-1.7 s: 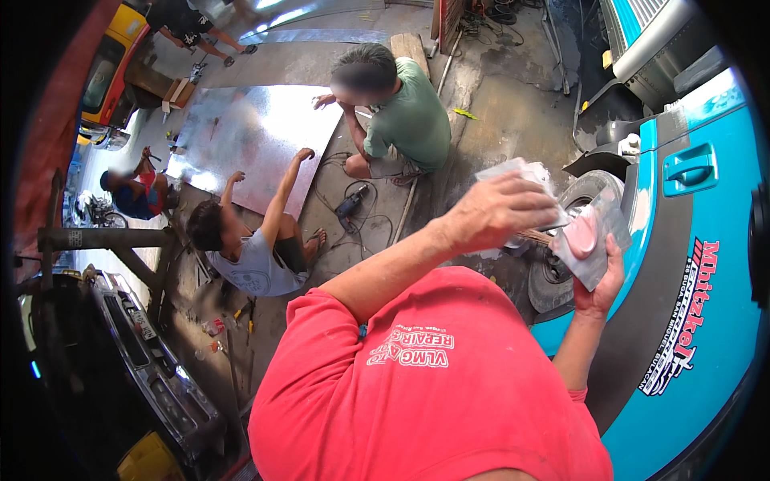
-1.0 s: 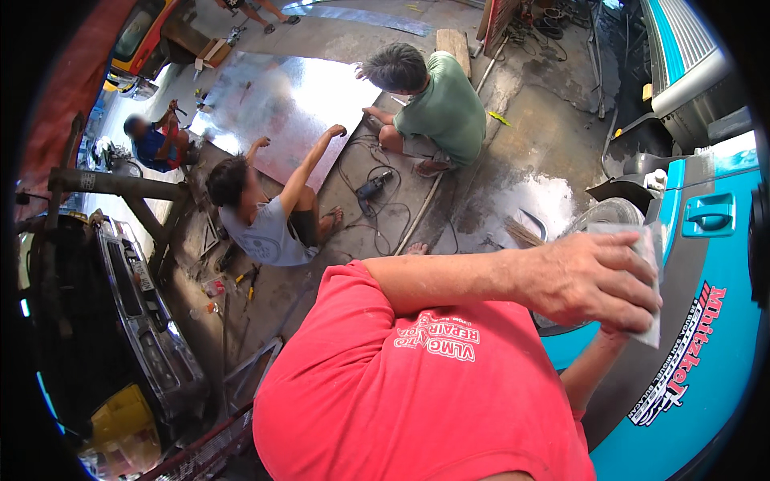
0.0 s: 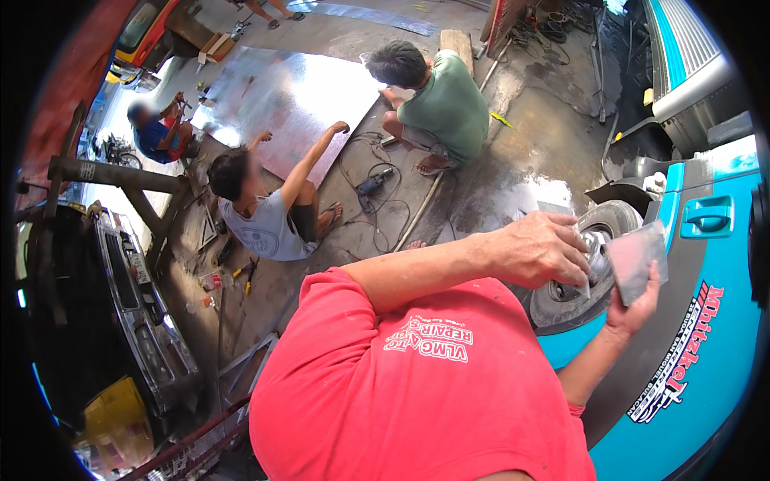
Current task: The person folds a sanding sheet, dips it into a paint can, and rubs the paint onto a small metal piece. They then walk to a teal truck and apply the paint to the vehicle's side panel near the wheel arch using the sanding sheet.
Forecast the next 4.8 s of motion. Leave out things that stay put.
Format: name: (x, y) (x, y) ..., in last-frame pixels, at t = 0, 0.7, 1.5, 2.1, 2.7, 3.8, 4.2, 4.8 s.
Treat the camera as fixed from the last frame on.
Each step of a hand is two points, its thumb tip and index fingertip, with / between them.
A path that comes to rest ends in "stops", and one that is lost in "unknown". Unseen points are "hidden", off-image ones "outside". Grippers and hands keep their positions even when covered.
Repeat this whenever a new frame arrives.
flat metal putty spreader: (570, 247) (605, 224) (623, 258) (585, 218) (618, 198) (679, 142) (700, 158) (691, 182)
metal mixing plate with pink putty: (638, 261) (626, 273) (621, 287) (638, 256) (640, 227) (677, 195) (712, 206) (720, 247)
left hand: (565, 284)/(587, 285) (590, 245)/(623, 250) (602, 268)/(628, 271) (566, 248)/(594, 253) (612, 205)/(629, 211) (665, 139)/(681, 154) (683, 147)/(704, 156) (681, 164)/(693, 169)
right hand: (656, 262)/(646, 243) (643, 285)/(642, 263) (632, 294)/(630, 262) (650, 265)/(649, 244) (643, 229)/(644, 218) (685, 201)/(684, 205) (711, 213)/(710, 202) (726, 255)/(727, 263)

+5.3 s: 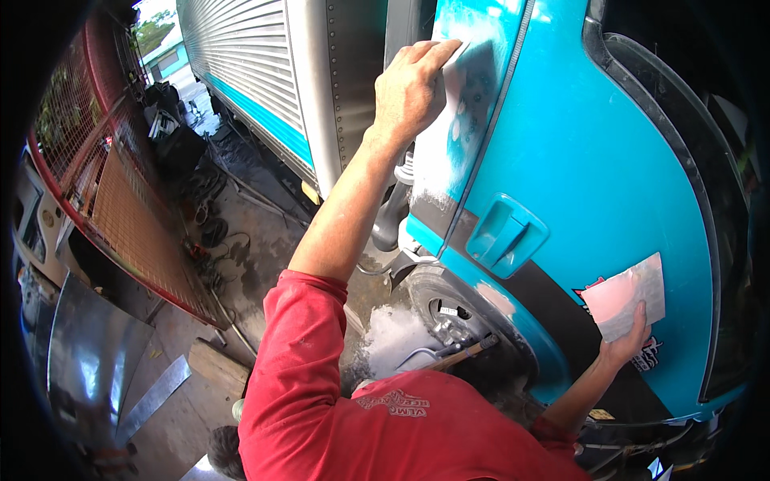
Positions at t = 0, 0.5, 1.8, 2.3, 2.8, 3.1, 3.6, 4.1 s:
flat metal putty spreader: (452, 63) (466, 58) (326, 305) (308, 316) (364, 222) (345, 234) (372, 241) (390, 274)
metal mixing plate with pink putty: (626, 297) (623, 303) (535, 241) (493, 271) (452, 386) (415, 460) (312, 343) (402, 455)
teal truck door: (608, 228) (608, 228) (608, 228) (586, 250) (598, 326) (558, 474) outside outside
left hand: (436, 71)/(451, 49) (443, 66)/(481, 50) (327, 308)/(332, 302) (306, 314)/(305, 306) (357, 221)/(361, 211) (343, 228)/(356, 220) (369, 226)/(385, 234) (391, 256)/(407, 273)
right hand: (644, 304)/(643, 286) (636, 313)/(641, 302) (546, 232)/(539, 222) (508, 262)/(505, 251) (474, 383)/(492, 348) (446, 467)/(453, 457) (299, 364)/(312, 358) (398, 467)/(416, 460)

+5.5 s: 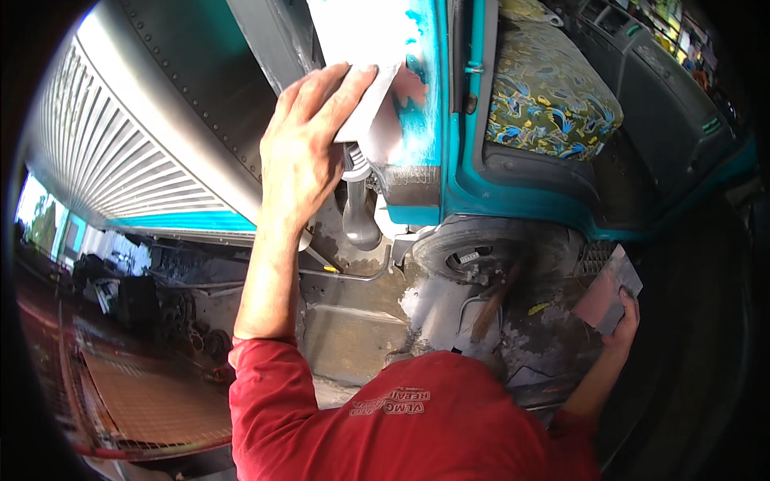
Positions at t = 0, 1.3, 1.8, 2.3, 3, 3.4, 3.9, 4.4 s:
flat metal putty spreader: (365, 102) (416, 155) (406, 88) (394, 119) (420, 176) (460, 250) (428, 239) (398, 35)
metal mixing plate with pink putty: (608, 291) (563, 248) (545, 249) (536, 236) (539, 236) (490, 225) (482, 228) (518, 216)
left hand: (331, 128)/(371, 74) (402, 168)/(429, 128) (382, 103)/(419, 64) (377, 140)/(412, 94) (416, 185)/(436, 165) (457, 256)/(471, 215) (423, 261)/(454, 223) (382, 61)/(422, 24)
right hand: (623, 294)/(620, 281) (584, 242)/(566, 231) (560, 247)/(545, 229) (554, 234)/(539, 219) (555, 237)/(540, 221) (505, 222)/(486, 210) (508, 229)/(502, 197) (539, 204)/(527, 194)

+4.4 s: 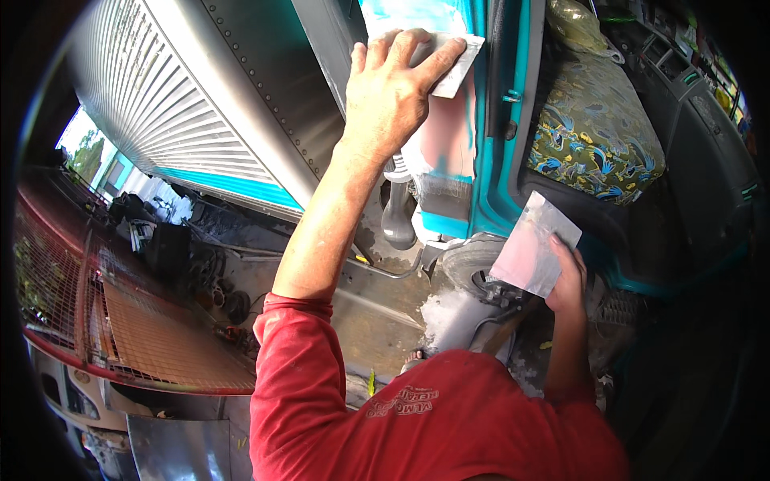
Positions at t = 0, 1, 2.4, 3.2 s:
flat metal putty spreader: (439, 60) (455, 197) (480, 273) (418, 116)
metal mixing plate with pink putty: (535, 245) (553, 259) (510, 241) (567, 202)
left hand: (423, 81)/(461, 52) (445, 204)/(469, 185) (467, 280)/(492, 252) (400, 136)/(420, 106)
right hand: (557, 238)/(549, 226) (573, 253)/(563, 241) (518, 246)/(503, 232) (594, 196)/(579, 175)

